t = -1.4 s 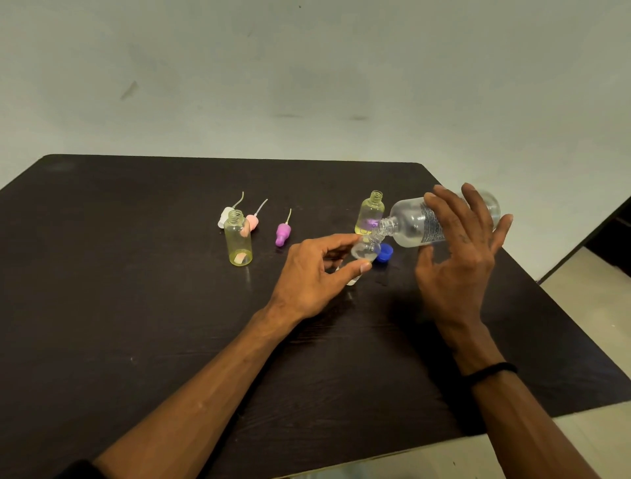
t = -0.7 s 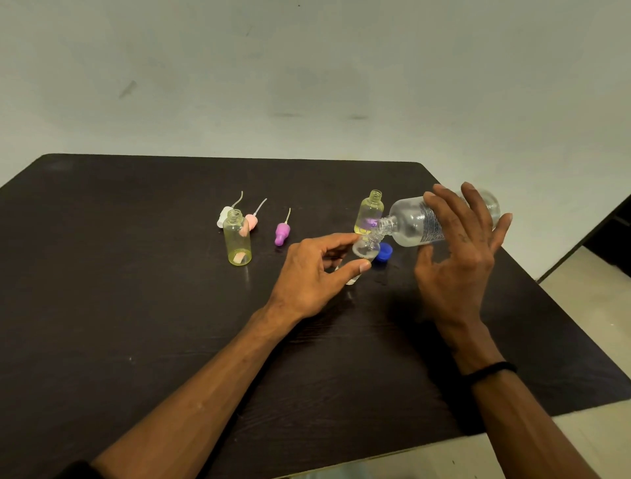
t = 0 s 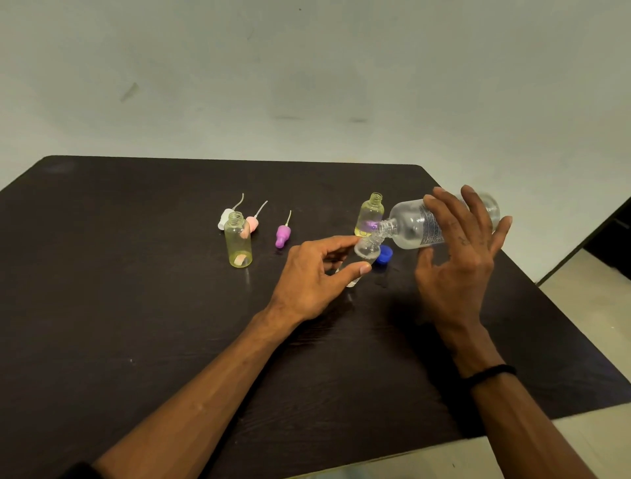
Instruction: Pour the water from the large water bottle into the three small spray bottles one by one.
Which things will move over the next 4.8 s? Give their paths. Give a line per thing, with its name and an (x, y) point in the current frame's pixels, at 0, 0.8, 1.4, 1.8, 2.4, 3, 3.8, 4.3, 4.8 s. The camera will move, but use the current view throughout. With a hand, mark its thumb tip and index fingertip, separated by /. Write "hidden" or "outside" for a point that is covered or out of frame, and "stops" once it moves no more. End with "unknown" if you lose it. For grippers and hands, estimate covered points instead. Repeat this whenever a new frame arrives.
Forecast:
large clear water bottle: (438, 220) (439, 221) (438, 221) (428, 224) (417, 232) (417, 227) (421, 231) (414, 232) (412, 234)
small clear spray bottle: (362, 257) (362, 258) (362, 258) (360, 253) (350, 238) (350, 216) stops
small yellow spray bottle: (238, 241) (238, 241) (238, 241) (238, 241) (238, 241) (238, 241) (238, 241) (248, 235) (335, 249)
left hand: (366, 264)/(361, 234) (368, 265)/(362, 235) (367, 265)/(362, 234) (365, 262)/(359, 232) (354, 245)/(350, 220) (357, 224)/(343, 203) (259, 240)/(205, 213) (268, 238)/(251, 222) (340, 257)/(332, 230)
right hand: (434, 248)/(433, 197) (434, 249)/(433, 197) (433, 249)/(432, 198) (417, 252)/(428, 198) (396, 246)/(436, 206) (395, 241)/(439, 206) (395, 241)/(443, 209) (390, 244)/(437, 211) (390, 251)/(431, 208)

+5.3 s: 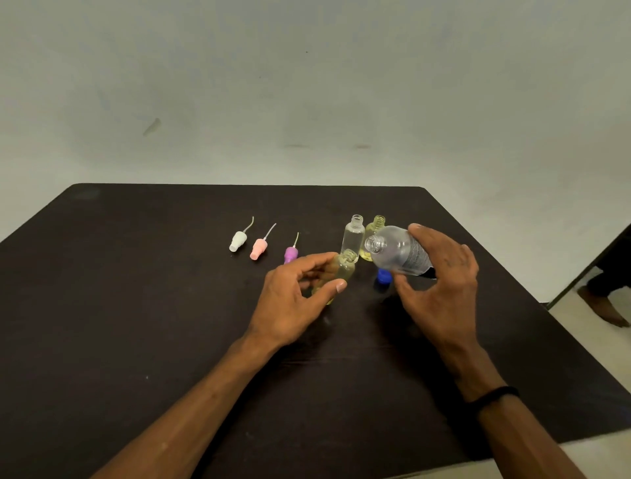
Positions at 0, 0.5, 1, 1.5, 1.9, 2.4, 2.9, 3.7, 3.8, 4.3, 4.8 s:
small yellow spray bottle: (339, 274) (344, 279) (345, 281) stops
right hand: (396, 277)/(417, 229) (400, 277)/(411, 229) (402, 276)/(410, 229) (405, 274)/(410, 228) (407, 273)/(411, 227) (407, 272)/(411, 228) (409, 273)/(410, 227) (413, 271)/(411, 228) stops

